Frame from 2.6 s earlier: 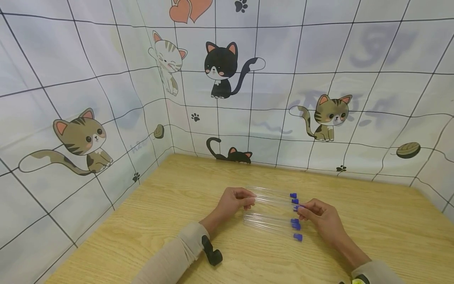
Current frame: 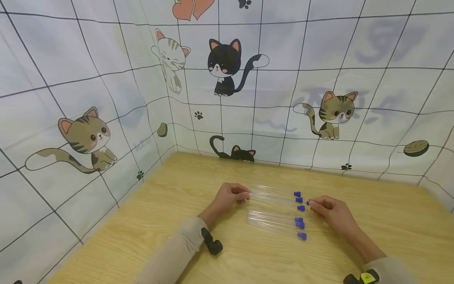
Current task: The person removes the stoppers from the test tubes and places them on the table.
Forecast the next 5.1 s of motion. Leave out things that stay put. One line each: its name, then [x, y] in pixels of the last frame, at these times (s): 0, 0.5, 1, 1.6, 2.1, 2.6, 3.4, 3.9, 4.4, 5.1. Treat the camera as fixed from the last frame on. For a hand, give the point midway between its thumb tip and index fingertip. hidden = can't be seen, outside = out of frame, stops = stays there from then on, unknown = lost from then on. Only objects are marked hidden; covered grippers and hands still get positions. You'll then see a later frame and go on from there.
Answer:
clear test tube: [270, 196] [271, 198] [272, 201] [273, 206] stops
blue stopper: [309, 203] [306, 207] [302, 212] stops
left hand: [252, 193] [252, 195] [253, 199] [256, 203] [256, 204] [256, 203] [253, 200] [249, 205] [251, 209] [252, 210]
right hand: [313, 203] [310, 208] [306, 212] [305, 214] [305, 213] [306, 212] [312, 208] [311, 219] stops

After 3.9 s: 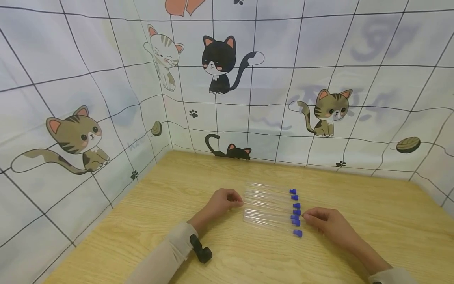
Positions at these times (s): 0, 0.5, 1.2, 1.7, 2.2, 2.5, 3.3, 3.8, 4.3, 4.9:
clear test tube: [269, 212] [269, 212] [269, 212] [270, 212] [271, 208] [272, 206] [274, 201] stops
blue stopper: [294, 217] [294, 217] [296, 217] [297, 217] [298, 214] [299, 213] [300, 206] stops
left hand: [245, 203] [247, 207] [248, 209] [248, 208] [249, 204] [250, 203] [251, 194] [256, 193] stops
right hand: [306, 216] [305, 216] [304, 216] [304, 216] [306, 214] [307, 213] [307, 207] [305, 205] [300, 205] [301, 205]

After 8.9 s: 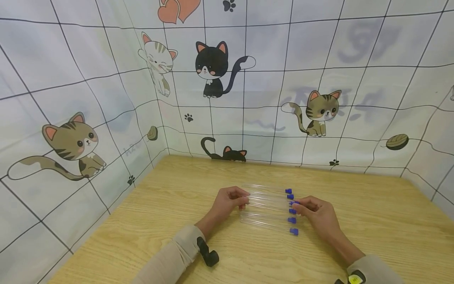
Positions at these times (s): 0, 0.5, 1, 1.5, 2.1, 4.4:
clear test tube: [270, 200] [270, 200] [269, 200] [269, 200] [269, 200] [245, 176]
left hand: [251, 198] [251, 198] [251, 197] [251, 198] [250, 197] [227, 178]

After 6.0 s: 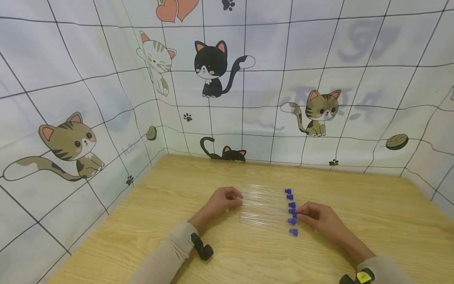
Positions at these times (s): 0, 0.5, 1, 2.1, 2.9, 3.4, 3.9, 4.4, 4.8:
left hand: [245, 201] [247, 206] [247, 209] [248, 208] [245, 208] [246, 211] [246, 214] stops
right hand: [300, 216] [299, 218] [298, 218] [298, 217] [299, 218] [299, 221] [298, 224] stops

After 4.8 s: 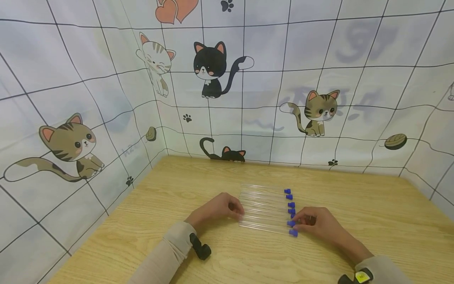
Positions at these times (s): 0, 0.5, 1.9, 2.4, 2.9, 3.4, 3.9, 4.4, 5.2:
clear test tube: [265, 219] [267, 212] [270, 202] stops
blue stopper: [291, 223] [292, 217] [296, 205] [298, 204] [297, 202] [297, 205] [294, 207] [294, 208] [296, 205]
left hand: [246, 217] [247, 209] [252, 201] stops
right hand: [297, 225] [297, 219] [298, 207] stops

